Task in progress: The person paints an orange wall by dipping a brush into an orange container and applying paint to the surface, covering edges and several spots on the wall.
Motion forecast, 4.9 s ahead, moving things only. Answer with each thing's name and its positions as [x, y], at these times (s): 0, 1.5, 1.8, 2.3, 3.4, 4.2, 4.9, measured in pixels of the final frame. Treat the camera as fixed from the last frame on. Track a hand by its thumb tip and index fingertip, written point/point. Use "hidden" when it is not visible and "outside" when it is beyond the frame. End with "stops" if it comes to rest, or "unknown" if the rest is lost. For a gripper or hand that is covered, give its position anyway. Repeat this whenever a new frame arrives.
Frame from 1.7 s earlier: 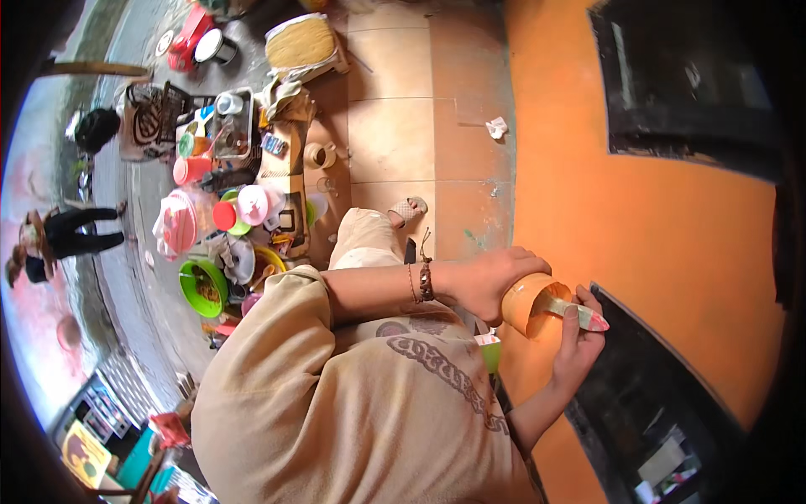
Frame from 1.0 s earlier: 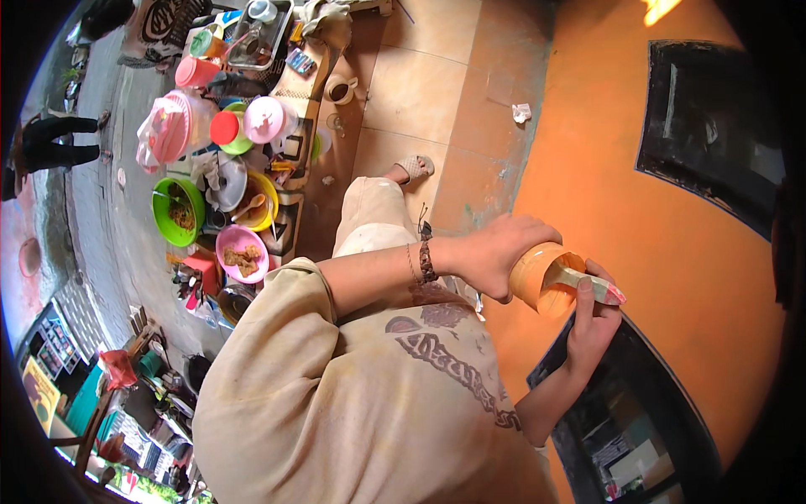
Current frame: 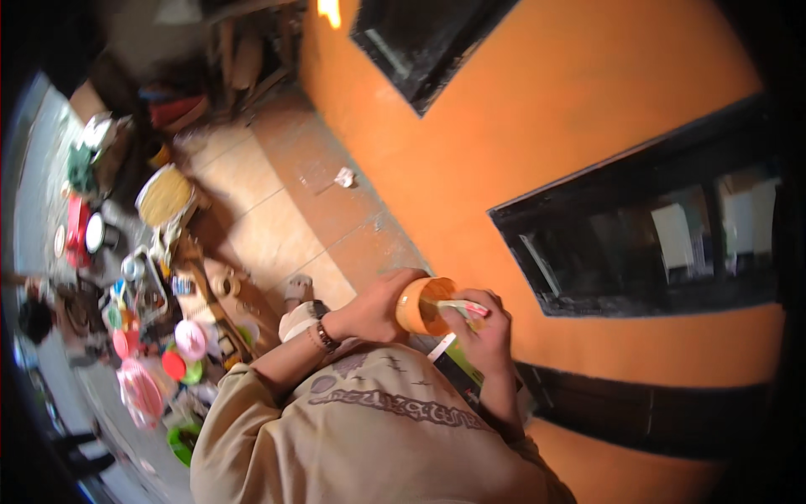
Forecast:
orange paint container: [426, 306] [372, 195] [359, 203] [347, 203] [369, 256] [467, 372] [522, 363]
wide paintbrush: [456, 306] [378, 196] [372, 208] [353, 209] [399, 246] [494, 361] [545, 358]
left hand: [414, 327]/[430, 278] [365, 227]/[381, 165] [355, 245]/[375, 180] [341, 242]/[363, 184] [324, 285]/[383, 241] [457, 387]/[482, 364] [521, 371]/[534, 356]
right hand: [445, 308]/[457, 297] [391, 214]/[385, 184] [366, 214]/[372, 189] [345, 215]/[358, 199] [400, 236]/[421, 221] [540, 396]/[560, 393] [567, 391]/[564, 398]

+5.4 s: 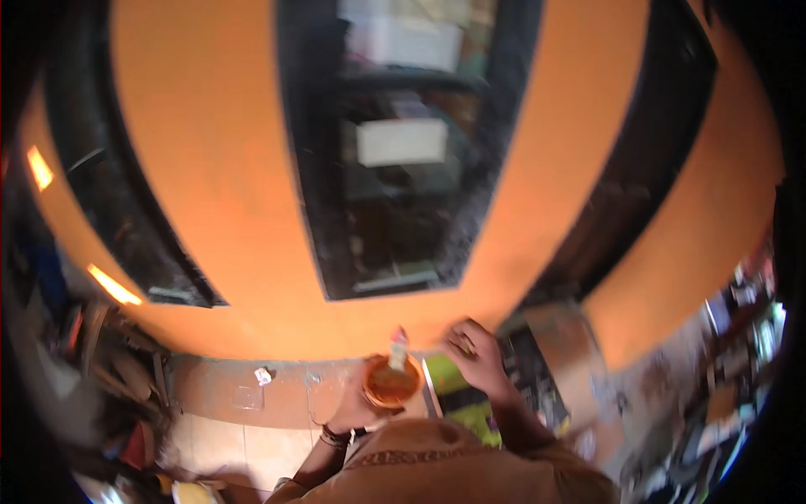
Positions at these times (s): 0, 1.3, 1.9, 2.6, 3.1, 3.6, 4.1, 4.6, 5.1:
orange paint container: [392, 381] [485, 337] [461, 301] [455, 287] [486, 282] [561, 308] [571, 274] [593, 259] [637, 254]
wide paintbrush: [398, 354] [501, 303] [481, 280] [472, 267] [505, 260] [585, 288] [596, 257] [611, 250] [647, 250]
left hand: [404, 408]/[385, 356] [485, 358]/[483, 310] [452, 320]/[464, 280] [446, 303]/[461, 265] [480, 300]/[489, 262] [555, 321]/[568, 296] [571, 287]/[575, 264] [593, 270]/[596, 253] [638, 264]/[640, 250]
right hand: [442, 342]/[446, 336] [512, 310]/[515, 302] [477, 283]/[479, 270] [471, 269]/[473, 256] [503, 260]/[506, 250] [586, 289]/[589, 284] [592, 254]/[595, 250] [608, 250]/[611, 247] [646, 252]/[647, 247]

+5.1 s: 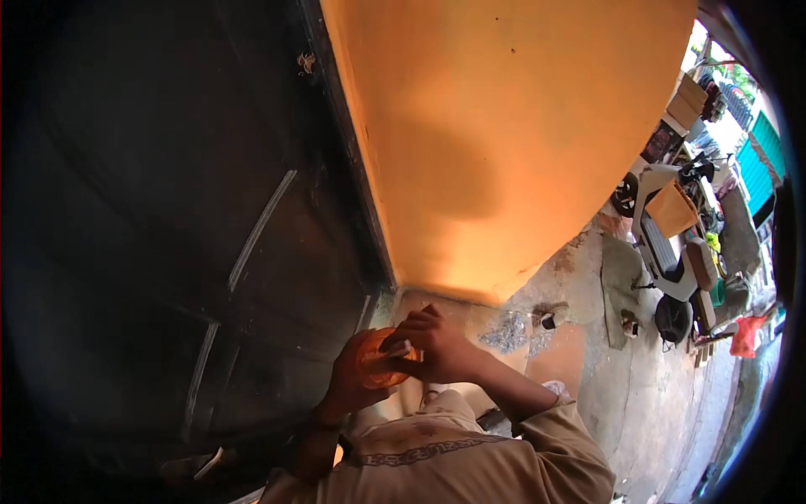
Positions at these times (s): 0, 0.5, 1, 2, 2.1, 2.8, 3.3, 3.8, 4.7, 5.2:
orange paint container: [382, 358] [386, 303] [396, 260] [306, 235] [301, 233] [364, 228] [339, 202] [306, 204] [305, 190] [314, 206]
wide paintbrush: [393, 353] [421, 282] [463, 213] [420, 141] [417, 140] [428, 168] [371, 174] [338, 183] [324, 197] [315, 189]
left hand: [398, 382]/[382, 332] [393, 328]/[383, 281] [412, 279]/[383, 241] [327, 234]/[256, 223] [324, 233]/[253, 220] [380, 238]/[341, 207] [362, 212]/[316, 171] [342, 202]/[275, 190] [339, 202]/[279, 173] [354, 220]/[294, 173]
right hand: [393, 358]/[388, 346] [421, 292]/[420, 279] [501, 202]/[492, 201] [475, 125]/[455, 116] [474, 124]/[453, 115] [481, 176]/[479, 164] [420, 181]/[399, 177] [342, 188]/[329, 183] [352, 196]/[341, 192] [351, 189]/[342, 184]

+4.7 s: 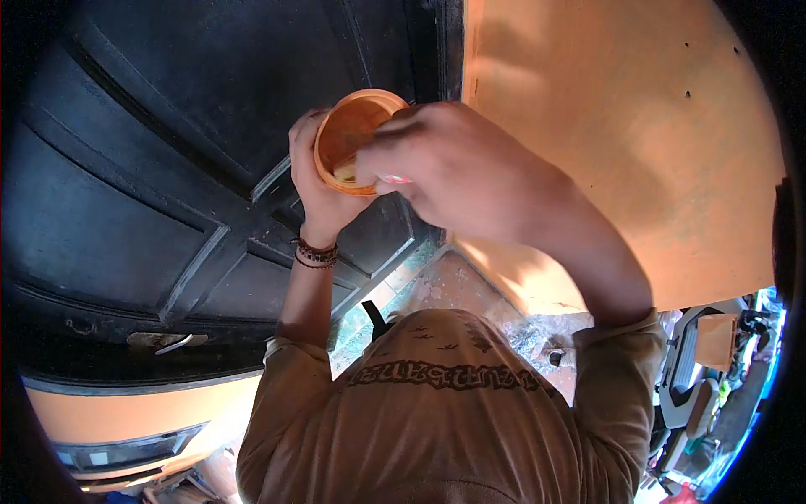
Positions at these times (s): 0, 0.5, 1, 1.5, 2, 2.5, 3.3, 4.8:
orange paint container: [355, 141] [355, 166] [353, 167] [373, 194] [356, 191] [377, 183] [418, 239] [422, 242]
wide paintbrush: [360, 170] [349, 159] [347, 161] [373, 197] [365, 199] [449, 167] [499, 238] [511, 176]
left hand: [392, 168]/[330, 113] [399, 198]/[344, 121] [398, 186]/[330, 123] [402, 196]/[350, 149] [387, 192]/[338, 156] [391, 206]/[359, 162] [440, 264]/[412, 224] [443, 263]/[410, 231]
right hand: [396, 182]/[383, 171] [394, 177]/[386, 164] [395, 208]/[384, 189] [396, 202]/[382, 195] [382, 209]/[364, 199] [518, 163]/[508, 160] [530, 263]/[520, 252] [531, 215]/[520, 201]

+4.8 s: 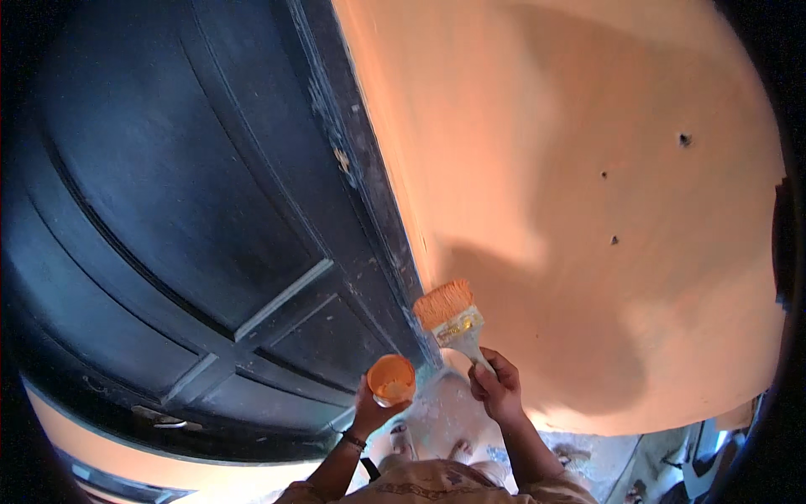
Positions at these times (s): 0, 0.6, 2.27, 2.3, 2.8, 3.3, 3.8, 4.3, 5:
orange paint container: [390, 381] [393, 368] [372, 334] [373, 333] [374, 331] [379, 330] stops
wide paintbrush: [458, 328] [444, 286] outside outside outside outside [369, 25] [356, 22] [387, 91]
left hand: [409, 399]/[381, 370] [414, 386]/[385, 353] [394, 358]/[370, 319] [393, 357]/[371, 319] [393, 357]/[375, 320] [397, 356]/[378, 317] stops
right hand: [476, 364]/[469, 350] [469, 334]/[467, 308] outside outside outside [386, 15]/outside [401, 54]/[404, 36] [391, 31]/[393, 17] [417, 129]/[419, 110]

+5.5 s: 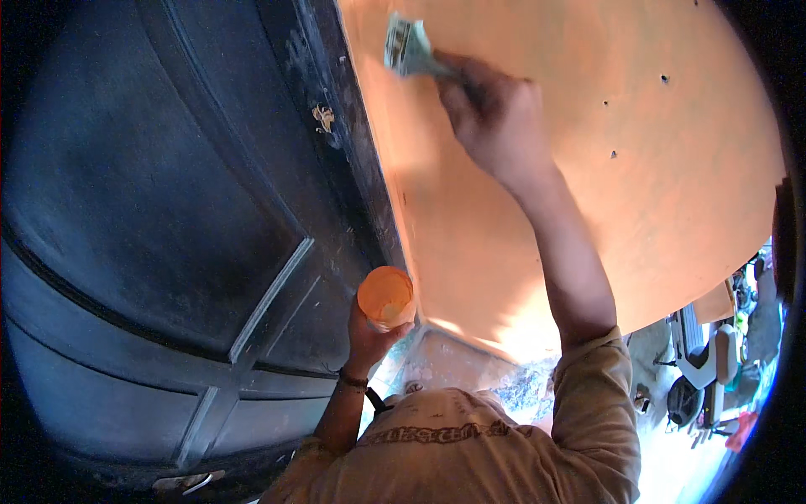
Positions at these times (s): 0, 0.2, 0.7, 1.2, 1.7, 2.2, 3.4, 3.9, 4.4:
orange paint container: [387, 297] [383, 298] [379, 296] [377, 292] [378, 294] [382, 296] [368, 315] [366, 317] [388, 348]
wide paintbrush: [407, 47] [389, 38] [396, 86] [409, 79] [405, 127] [408, 147] [410, 175] [460, 301] [455, 302]
left hand: [411, 322]/[380, 284] [408, 322]/[376, 286] [403, 318]/[371, 282] [402, 316]/[370, 279] [402, 317]/[369, 282] [407, 320]/[375, 283] [395, 335]/[363, 303] [391, 336]/[361, 308] [416, 359]/[380, 338]
right hand: [442, 85]/[436, 61] [428, 71]/[424, 48] [428, 129]/[423, 104] [442, 128]/[436, 101] [436, 161]/[433, 138] [437, 180]/[433, 156] [432, 213]/[431, 189] [486, 317]/[481, 315] [476, 323]/[476, 308]

